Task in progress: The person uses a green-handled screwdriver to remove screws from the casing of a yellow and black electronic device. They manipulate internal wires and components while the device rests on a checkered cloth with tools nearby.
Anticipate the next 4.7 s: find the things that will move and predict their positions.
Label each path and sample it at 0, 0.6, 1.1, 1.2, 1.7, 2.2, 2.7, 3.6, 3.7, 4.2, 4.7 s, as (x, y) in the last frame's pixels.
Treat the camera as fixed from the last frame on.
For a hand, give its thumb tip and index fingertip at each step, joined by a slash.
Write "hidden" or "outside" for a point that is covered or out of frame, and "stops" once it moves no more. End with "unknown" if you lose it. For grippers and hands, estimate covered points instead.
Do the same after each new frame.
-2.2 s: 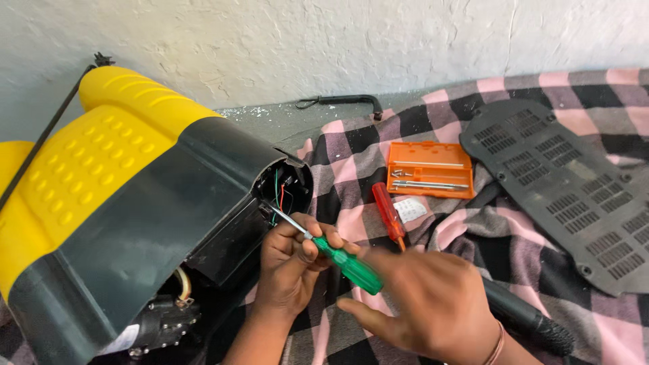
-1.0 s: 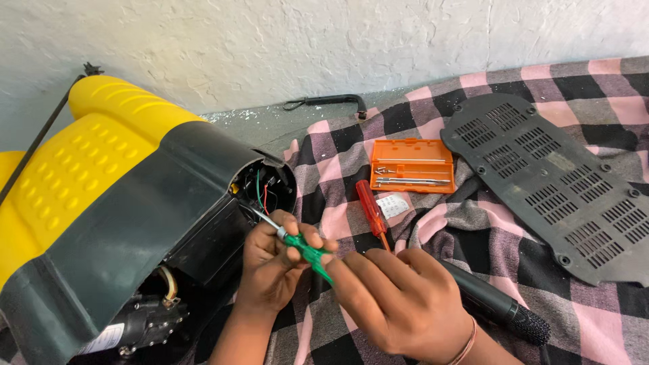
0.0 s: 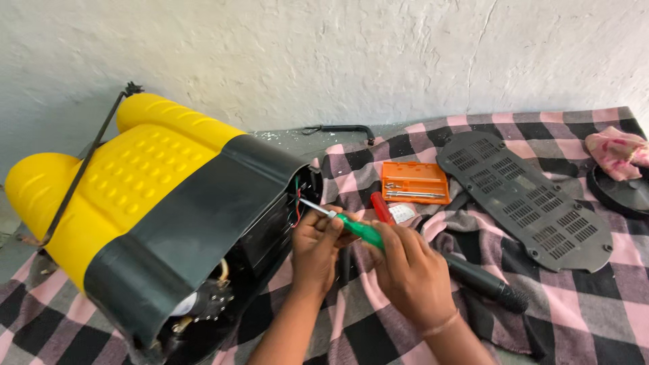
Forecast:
green-handled screwdriver: (348, 223) (336, 214) (344, 211) (342, 211) (340, 208) (334, 210) (334, 212) (342, 209) (341, 209) (345, 220) (358, 236)
left hand: (338, 218)/(339, 210) (339, 213)/(337, 205) (346, 216)/(343, 203) (345, 217)/(342, 203) (346, 216)/(347, 201) (349, 220)/(344, 201) (333, 214)/(334, 197) (318, 179)/(304, 178) (329, 140)/(308, 131) (328, 160)/(287, 170) (342, 171)/(315, 178)
right hand: (369, 245)/(381, 222) (355, 244)/(365, 209) (363, 228)/(371, 220) (361, 233)/(372, 210) (362, 225)/(368, 216) (368, 231)/(360, 207) (353, 231)/(360, 229) (353, 223)/(350, 201) (351, 224)/(349, 204) (342, 223)/(347, 234) (367, 255)/(363, 241)

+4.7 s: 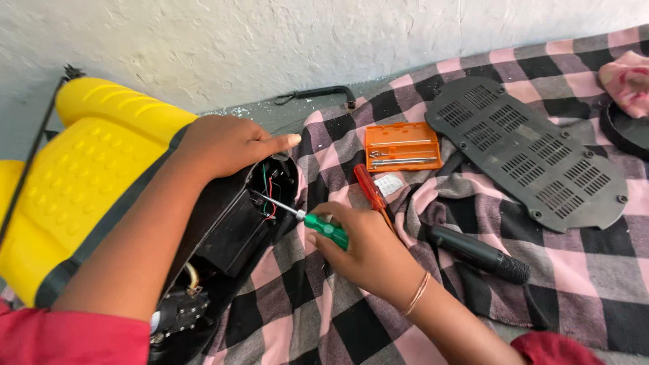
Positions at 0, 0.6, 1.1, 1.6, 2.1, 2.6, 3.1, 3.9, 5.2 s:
green-handled screwdriver: (310, 220) (399, 144) (442, 124) (432, 139) (417, 135) (393, 156) (362, 196) (339, 210) (372, 242)
left hand: (291, 147)/(269, 157) (358, 182)/(366, 196) (349, 199)/(353, 205) (344, 211)/(339, 220) (355, 195)/(341, 214) (383, 203)/(372, 215) (355, 185)/(352, 172) (342, 188)/(345, 179) (374, 222)/(364, 198)
right hand: (319, 241)/(318, 224) (403, 159)/(414, 157) (435, 138)/(436, 146) (424, 146)/(425, 153) (409, 142)/(420, 145) (393, 169)/(408, 160) (376, 185)/(368, 171) (421, 154)/(434, 150) (347, 203)/(352, 192)

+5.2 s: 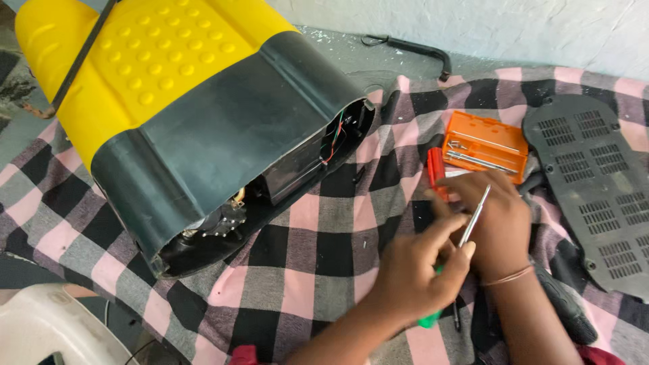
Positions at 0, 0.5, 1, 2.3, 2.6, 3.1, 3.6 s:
green-handled screwdriver: (453, 260) (306, 245) (306, 243) (304, 244) (299, 245) (252, 261) (244, 263)
small metal screw: hidden (367, 238) (335, 161) (337, 161) (336, 166) (339, 160) (334, 156)
left hand: (465, 244)/(461, 213) (328, 219)/(336, 225) (315, 211)/(323, 200) (309, 235)/(315, 207) (299, 236)/(309, 228) (252, 268)/(234, 225) (250, 264)/(236, 222)
right hand: (429, 204)/(438, 195) (373, 224)/(372, 221) (340, 171)/(343, 165) (342, 172)/(339, 167) (341, 172)/(337, 166) (342, 166)/(344, 157) (338, 161)/(343, 156)

